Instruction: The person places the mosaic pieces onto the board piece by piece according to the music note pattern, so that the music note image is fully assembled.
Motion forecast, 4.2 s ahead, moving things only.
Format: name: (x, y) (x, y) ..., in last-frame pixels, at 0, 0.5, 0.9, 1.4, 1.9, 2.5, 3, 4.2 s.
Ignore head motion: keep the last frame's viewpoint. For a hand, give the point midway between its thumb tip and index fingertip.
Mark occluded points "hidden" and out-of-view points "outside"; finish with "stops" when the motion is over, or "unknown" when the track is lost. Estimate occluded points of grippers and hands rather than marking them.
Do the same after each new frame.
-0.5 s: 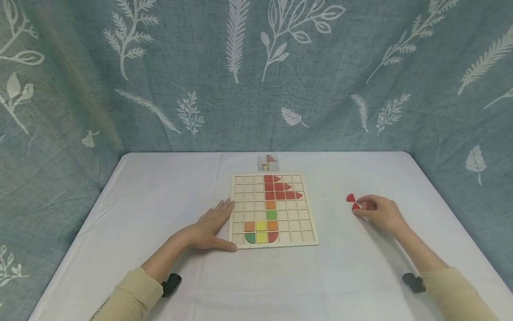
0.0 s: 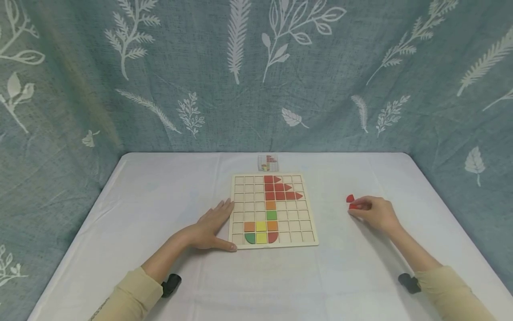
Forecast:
red quarter-circle mosaic piece: (354, 207) (310, 203) (267, 214) (261, 216) stops
red quarter-circle mosaic piece: (350, 199) (350, 199) (350, 199) (350, 199) (350, 199) (349, 198) (348, 198) (261, 210)
right hand: (339, 206) (295, 204) (254, 215) (248, 214) (250, 210) (329, 196) (339, 197) (253, 209)

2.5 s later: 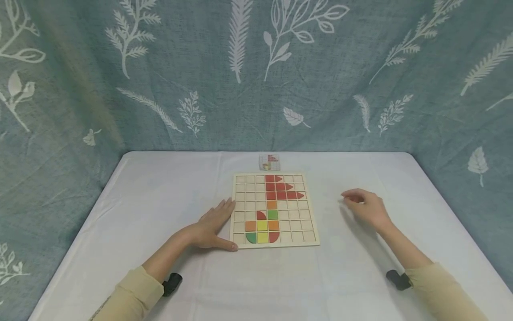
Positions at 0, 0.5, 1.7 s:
red quarter-circle mosaic piece: (351, 198) (350, 198) (262, 210)
right hand: (331, 196) (341, 197) (254, 209)

